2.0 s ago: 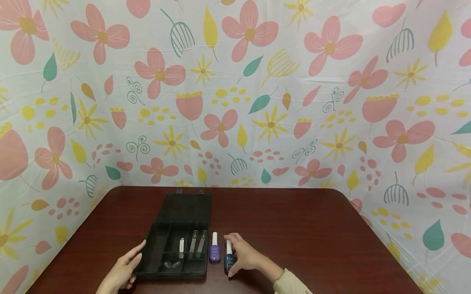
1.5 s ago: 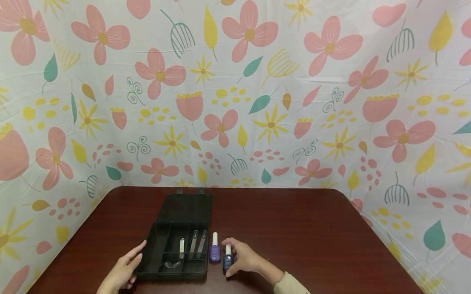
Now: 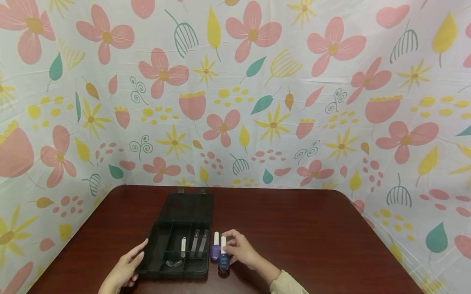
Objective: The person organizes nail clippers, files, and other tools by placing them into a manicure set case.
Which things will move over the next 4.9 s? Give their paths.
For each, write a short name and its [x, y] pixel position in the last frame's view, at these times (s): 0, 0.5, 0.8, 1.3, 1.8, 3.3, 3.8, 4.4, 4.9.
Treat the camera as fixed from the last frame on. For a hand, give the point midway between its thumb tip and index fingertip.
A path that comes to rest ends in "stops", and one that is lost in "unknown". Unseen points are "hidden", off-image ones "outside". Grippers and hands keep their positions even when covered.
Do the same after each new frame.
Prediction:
dark blue nail polish bottle with white cap: [224, 256] [219, 253] [214, 249] [201, 245] [190, 243] [159, 248] [157, 256] stops
right hand: [229, 242] [226, 237] [222, 235] [210, 231] [199, 229] [171, 235] [165, 243] [166, 246] [169, 246]

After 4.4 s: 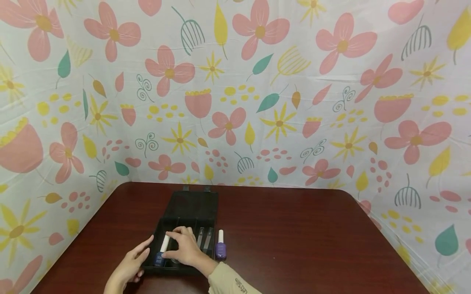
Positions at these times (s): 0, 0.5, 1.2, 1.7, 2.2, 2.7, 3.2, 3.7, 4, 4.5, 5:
right hand: [171, 243] [174, 243] [187, 241] [208, 232] [221, 232] [225, 237] [227, 241] [227, 242] stops

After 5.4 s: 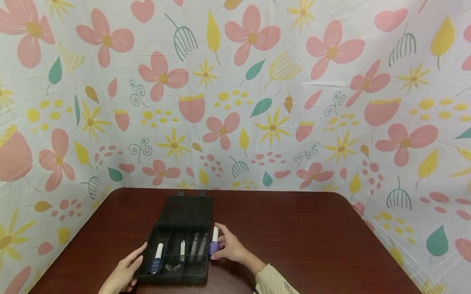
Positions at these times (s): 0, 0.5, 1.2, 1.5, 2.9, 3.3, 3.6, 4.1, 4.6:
purple nail polish bottle with white cap: [214, 243] [216, 235] [210, 228] [200, 229] [179, 230] [171, 229] [163, 231] [157, 235] [156, 241]
right hand: [221, 239] [224, 237] [218, 231] [210, 231] [189, 234] [180, 236] [171, 237] [165, 241] [165, 246]

